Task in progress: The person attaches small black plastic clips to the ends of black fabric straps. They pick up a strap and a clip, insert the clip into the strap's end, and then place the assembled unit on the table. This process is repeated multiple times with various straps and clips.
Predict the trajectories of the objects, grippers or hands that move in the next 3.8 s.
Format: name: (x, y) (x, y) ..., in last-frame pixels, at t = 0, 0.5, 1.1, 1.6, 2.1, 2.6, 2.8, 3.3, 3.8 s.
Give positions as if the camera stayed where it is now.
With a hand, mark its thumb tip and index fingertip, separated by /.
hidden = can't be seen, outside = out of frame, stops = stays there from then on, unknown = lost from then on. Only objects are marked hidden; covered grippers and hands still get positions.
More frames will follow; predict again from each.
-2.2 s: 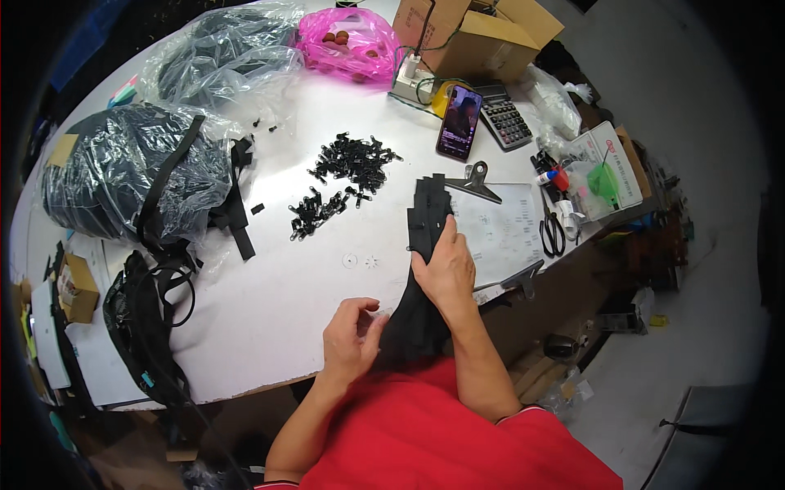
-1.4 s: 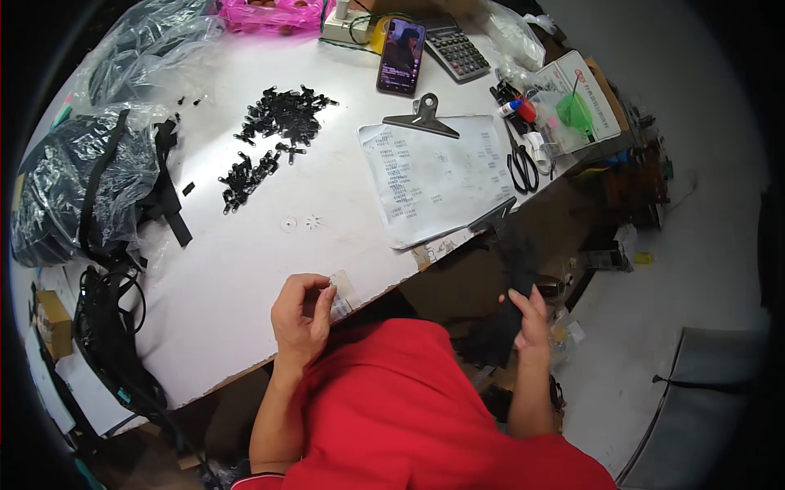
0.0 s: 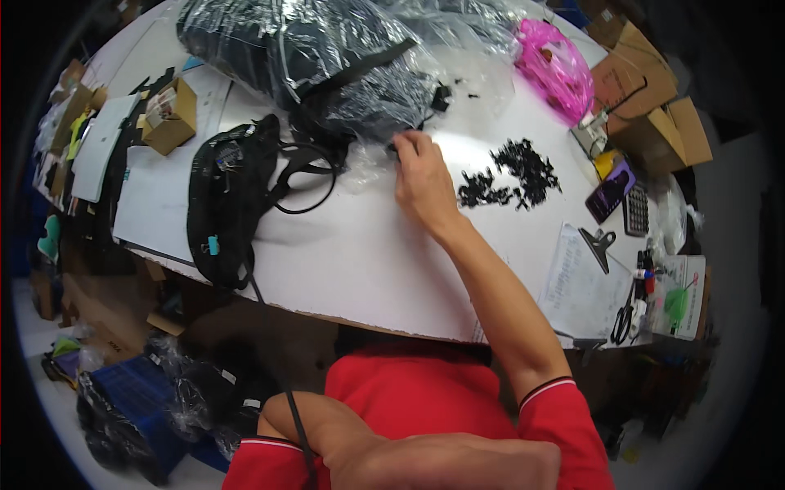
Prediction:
bunch of black fabric straps: (397, 147) (430, 181) (453, 238) (457, 235) (411, 312) (409, 332) (404, 325) (380, 304) (409, 294)
left hand: outside (402, 304)/(405, 308) (422, 182)/(462, 190) (386, 183)/(408, 197) (430, 325)/(450, 335) (429, 368)/(435, 376) (412, 365)/(413, 368) (399, 292)/(421, 308) (401, 248)/(421, 243)
right hand: (395, 165)/(398, 138) (408, 146)/(416, 146) (497, 326)/(503, 314) (527, 296)/(539, 289) (441, 291)/(429, 287) (407, 290)/(407, 277) (410, 287)/(410, 273) (388, 231)/(394, 212) (437, 344)/(433, 345)

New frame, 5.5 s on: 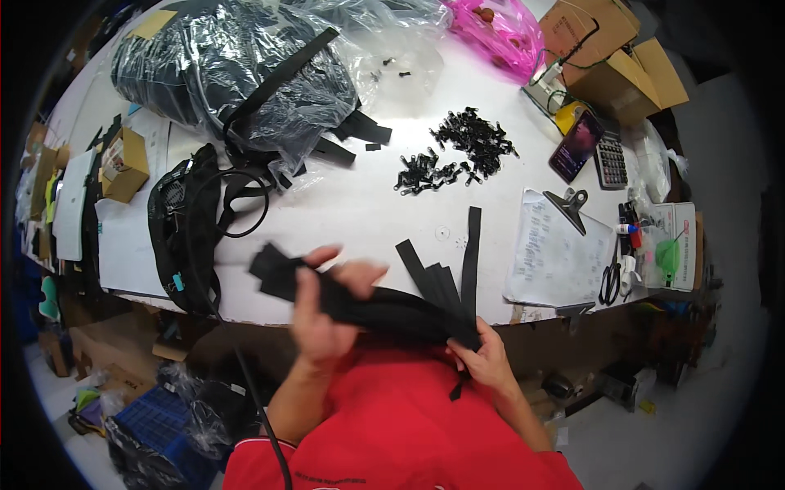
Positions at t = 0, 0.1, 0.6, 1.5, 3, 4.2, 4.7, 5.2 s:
bunch of black fabric straps: (380, 311) (360, 320) (429, 303) (415, 308) (384, 282) (397, 271) (397, 292) (409, 302)
left hand: (300, 267)/(334, 243) (249, 302)/(303, 317) (402, 274)/(417, 281) (413, 279)/(436, 282) (380, 254)/(393, 243) (401, 255)/(409, 244) (418, 301)/(422, 277) (433, 318)/(438, 284)
right hand: (452, 339)/(452, 330) (460, 335)/(458, 328) (452, 345)/(446, 342) (445, 375)/(446, 378) (436, 364)/(444, 359) (456, 353)/(461, 348) (434, 285)/(432, 278) (437, 287)/(439, 257)

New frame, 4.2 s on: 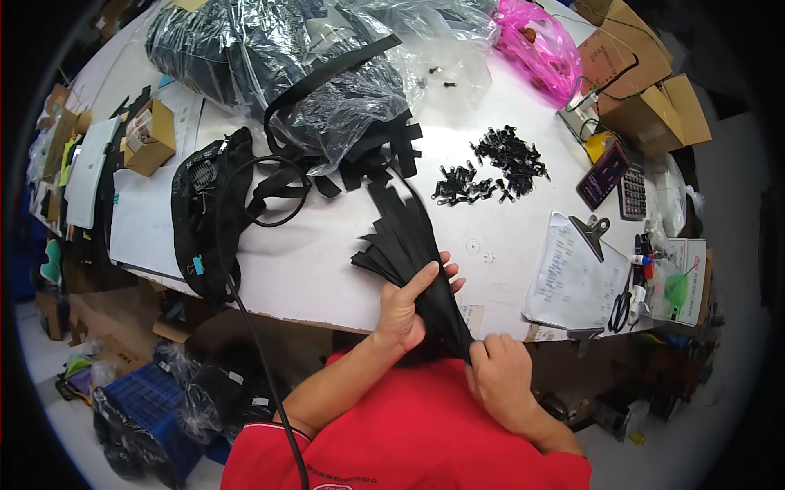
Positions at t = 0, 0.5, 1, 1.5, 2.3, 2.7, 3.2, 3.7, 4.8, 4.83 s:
bunch of black fabric straps: (423, 279) (423, 301) (433, 311) (438, 321) (365, 309) (398, 298) (389, 309) (369, 314) (375, 336) (375, 338)
black fabric strap: hidden hidden hidden hidden hidden hidden hidden (431, 311) (418, 349) (418, 349)
left hand: (431, 264)/(438, 254) (443, 311)/(449, 287) (455, 329)/(462, 295) (459, 349)/(470, 329) (365, 281)/(389, 278) (417, 282)/(427, 271) (417, 318)/(432, 303) (375, 296)/(386, 292) (416, 326)/(409, 325) (415, 328)/(409, 326)
right hand: (471, 364)/(478, 360) (460, 297)/(457, 290) (463, 299)/(467, 269) (451, 296)/(460, 269) (408, 249)/(412, 238) (448, 327)/(449, 323) (440, 313)/(450, 291) (448, 294)/(453, 278) (473, 220)/(475, 210) (481, 201)/(482, 191)

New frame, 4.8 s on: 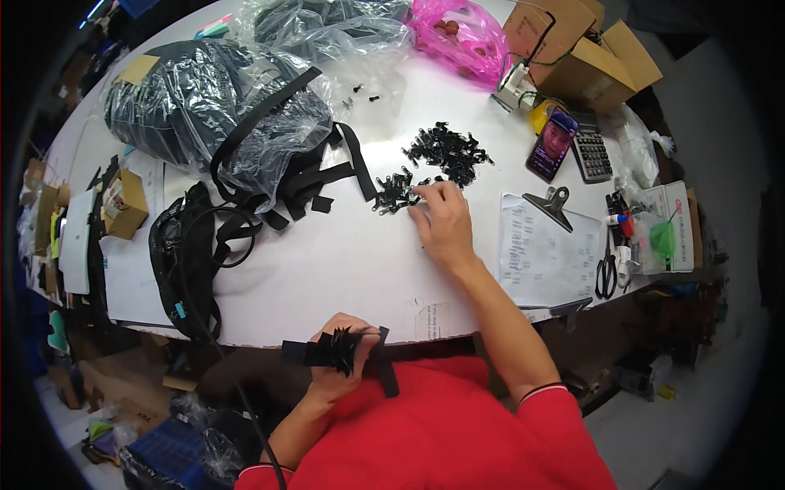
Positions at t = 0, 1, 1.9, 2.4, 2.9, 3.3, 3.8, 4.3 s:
bunch of black fabric straps: (340, 350) (361, 331) (365, 330) (364, 330) (367, 332) (369, 344) stops
black fabric strap: (383, 355) (397, 346) (399, 342) (401, 341) (401, 343) (400, 347) stops
small black plastic clip: (415, 196) (411, 321) (414, 324) (411, 322) (411, 320) (404, 328) stops
left hand: (375, 335)/(370, 335) (402, 327)/(398, 318) (398, 325)/(405, 313) (397, 325)/(399, 313) (399, 327)/(401, 315) (394, 330)/(399, 319) (392, 330)/(393, 322) (395, 329)/(391, 324)
right hand: (423, 202)/(421, 192) (415, 329)/(418, 314) (415, 329)/(414, 330) (409, 334)/(411, 331) (409, 328)/(413, 326) (407, 329)/(413, 331) (401, 331)/(403, 330) (406, 332)/(411, 324)

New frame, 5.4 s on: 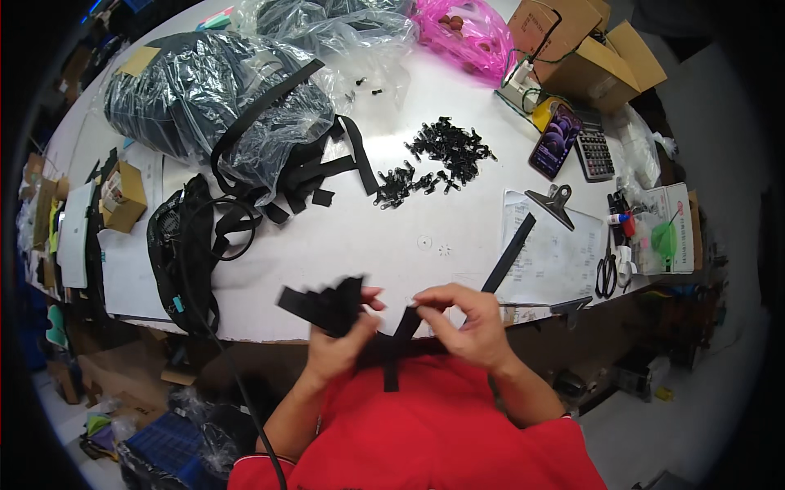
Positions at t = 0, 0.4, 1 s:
bunch of black fabric straps: (336, 311) (361, 325) (364, 317)
left hand: (374, 313)/(375, 299) (387, 313)/(385, 317) (400, 319)/(396, 304)
right hand: (426, 309)/(421, 296) (435, 240)/(434, 237) (449, 273)/(444, 266)

